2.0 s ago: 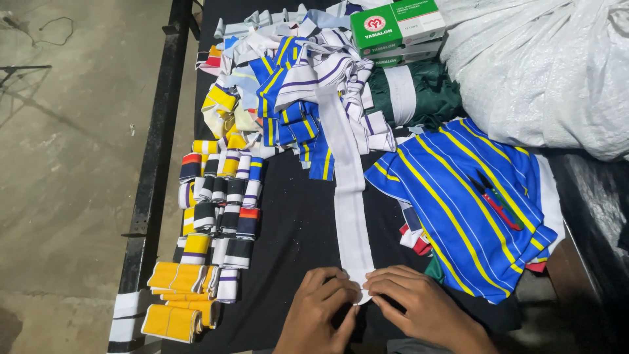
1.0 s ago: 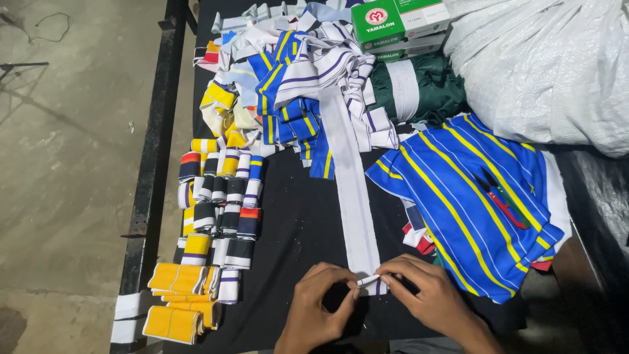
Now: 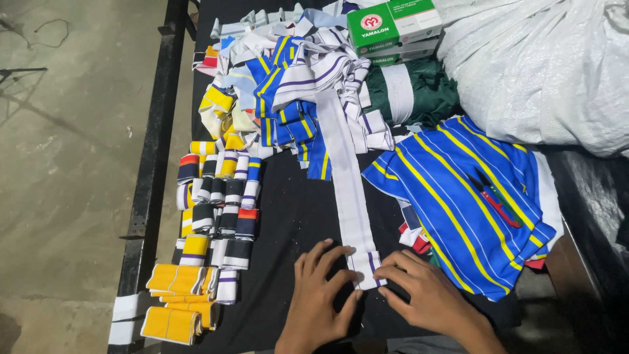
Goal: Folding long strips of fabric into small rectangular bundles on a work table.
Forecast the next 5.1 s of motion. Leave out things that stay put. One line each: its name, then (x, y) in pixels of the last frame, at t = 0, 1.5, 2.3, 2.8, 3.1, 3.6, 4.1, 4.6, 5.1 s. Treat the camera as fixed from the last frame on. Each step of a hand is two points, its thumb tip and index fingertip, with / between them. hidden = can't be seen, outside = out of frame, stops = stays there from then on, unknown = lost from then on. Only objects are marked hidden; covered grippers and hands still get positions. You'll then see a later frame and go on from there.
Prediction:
white fabric strip with purple stripes: (348, 195) (347, 183) (347, 189) (348, 205) (346, 207) (346, 207) (346, 207) (347, 207) (350, 215)
left hand: (361, 289)/(359, 281) (344, 252)/(337, 228) (344, 270)/(346, 263) (357, 288)/(361, 282) (354, 279)/(354, 275) (335, 255)/(334, 246) (332, 264)/(328, 265) (339, 276)/(337, 265) (347, 281)/(351, 269)
right hand: (380, 291)/(373, 278) (372, 259)/(372, 223) (370, 272)/(365, 264) (377, 284)/(370, 284) (377, 280)/(371, 272) (372, 257)/(370, 232) (374, 266)/(370, 247) (365, 276)/(363, 271) (372, 279)/(368, 272)

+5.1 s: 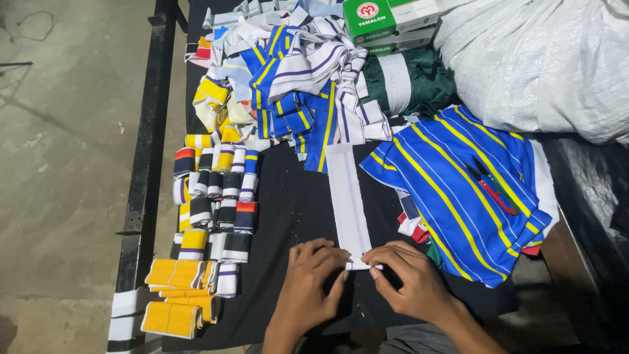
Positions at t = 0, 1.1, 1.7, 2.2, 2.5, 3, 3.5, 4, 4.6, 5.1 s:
white fabric strip with purple stripes: (348, 207) (346, 205) (351, 215) (357, 223) (355, 224) (355, 223) (358, 228) (357, 222) (356, 220) (359, 241)
left hand: (346, 273)/(350, 261) (349, 262)/(349, 256) (347, 264)/(351, 257) (338, 253)/(336, 239) (336, 250)/(335, 240) (332, 255)/(334, 243) (334, 262)/(346, 236) (339, 252)/(339, 231) (337, 251)/(338, 240) (340, 256)/(343, 242)
right hand: (371, 270)/(367, 263) (369, 262)/(365, 253) (373, 268)/(365, 255) (377, 249)/(376, 219) (379, 251)/(374, 229) (374, 264)/(370, 248) (371, 270)/(368, 265) (374, 239)/(373, 214) (369, 249)/(367, 243) (374, 254)/(373, 248)

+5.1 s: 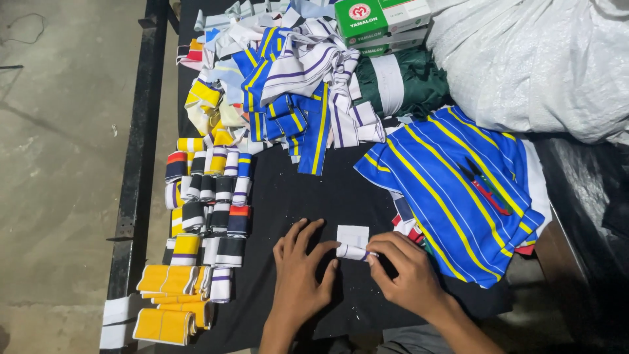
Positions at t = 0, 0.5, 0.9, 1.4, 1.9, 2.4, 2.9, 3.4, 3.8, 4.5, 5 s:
white fabric strip with purple stripes: (353, 245) (353, 237) (348, 260) (356, 266) (357, 268) (358, 268) (353, 275) (266, 303) (224, 323) stops
left hand: (334, 260)/(337, 246) (333, 255)/(332, 234) (357, 279)/(351, 249) (347, 259)/(346, 248) (346, 265)/(348, 259) (349, 268)/(345, 266) (344, 278)/(343, 276) (264, 318)/(258, 312) (220, 338)/(210, 342) (205, 335)/(197, 346) (178, 329)/(166, 330)
right hand: (367, 258)/(367, 251) (362, 257)/(358, 246) (359, 267)/(358, 265) (360, 255)/(355, 244) (363, 266)/(362, 260) (365, 274)/(355, 260) (362, 281)/(360, 270) (268, 293)/(271, 285) (224, 318)/(224, 312) (242, 324)/(236, 316) (279, 313)/(270, 305)

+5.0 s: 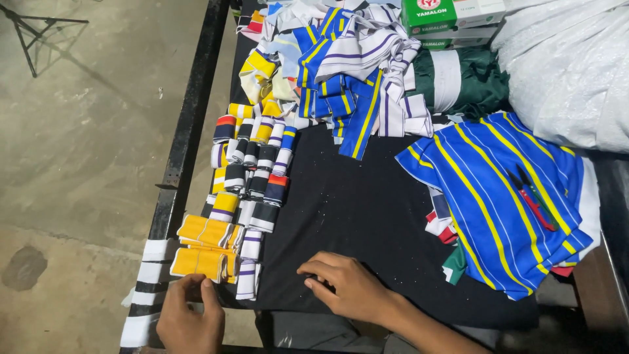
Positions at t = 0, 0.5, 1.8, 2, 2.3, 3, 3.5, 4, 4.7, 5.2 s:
white fabric strip with purple stripes: (390, 115) (390, 115) (390, 115) (390, 115) (391, 113) (388, 129) (417, 228) (381, 195) (392, 173) (374, 152)
left hand: (208, 281)/(196, 280) (200, 286)/(189, 290) (376, 220)/(384, 213) (376, 220)/(385, 213) (377, 218)/(385, 214) (372, 217)/(380, 196) (387, 236)/(398, 235) (380, 222)/(388, 213) (359, 229)/(368, 225) (367, 245)/(386, 222)
right hand: (307, 283)/(298, 273) (309, 282)/(300, 276) (401, 163)/(402, 149) (398, 152)/(395, 139) (391, 156)/(386, 149) (389, 184)/(383, 173) (438, 219)/(438, 207) (372, 253)/(375, 222) (441, 162)/(472, 108) (369, 282)/(372, 254)

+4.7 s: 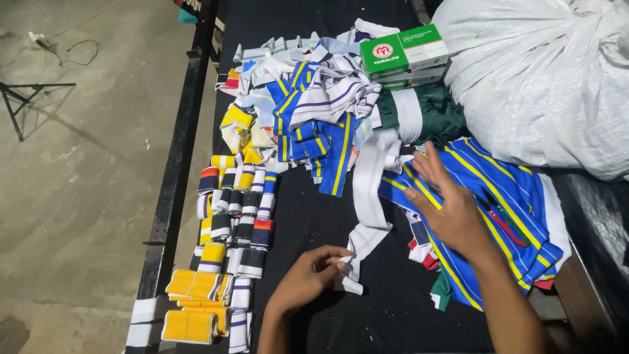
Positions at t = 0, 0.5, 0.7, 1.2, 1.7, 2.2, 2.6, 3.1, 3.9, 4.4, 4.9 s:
white fabric strip with purple stripes: (369, 205) (350, 187) (351, 187) (352, 186) (356, 195) (356, 196) (356, 195) (357, 194) (358, 197) (362, 208) (362, 198)
left hand: (343, 262)/(352, 257) (354, 277)/(369, 252) (352, 281)/(371, 250) (347, 284)/(367, 253) (353, 279)/(354, 280) (347, 260)/(351, 251) (355, 264)/(359, 257) (356, 266)/(362, 258) (351, 265)/(359, 255) (352, 269)/(358, 268) (338, 256)/(347, 253)
right hand: (408, 193)/(428, 142) (360, 315)/(359, 286) (369, 303)/(359, 290) (369, 296)/(365, 291) (371, 279)/(367, 258) (372, 278)/(368, 260) (373, 279)/(370, 261) (364, 303)/(370, 296) (370, 303)/(369, 300) (368, 321)/(366, 315) (367, 274)/(367, 270)

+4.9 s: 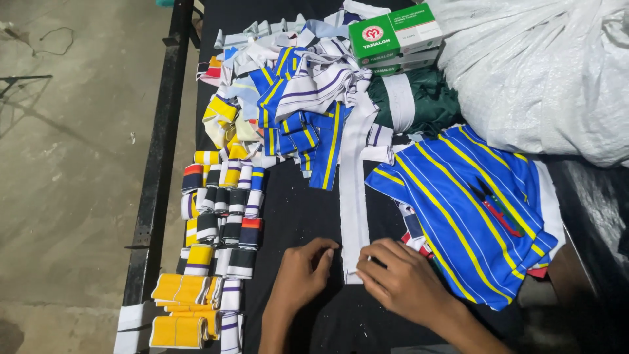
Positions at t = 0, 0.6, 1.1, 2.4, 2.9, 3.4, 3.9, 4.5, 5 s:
white fabric strip with purple stripes: (352, 192) (351, 186) (351, 184) (354, 193) (354, 182) stops
left hand: (329, 253)/(338, 249) (336, 259)/(340, 255) (336, 258)/(339, 253) (334, 263)/(353, 255) (347, 262)/(348, 254) (342, 249)/(338, 241) (339, 246)/(336, 246) (343, 245)/(341, 240) (345, 250)/(351, 243)
right hand: (359, 271)/(359, 267) (362, 273)/(360, 265) (360, 269)/(358, 264) (366, 283)/(356, 277) (363, 242)/(356, 233) (368, 228)/(358, 215) (370, 257)/(366, 244) (366, 257)/(363, 251) (369, 254)/(367, 250)

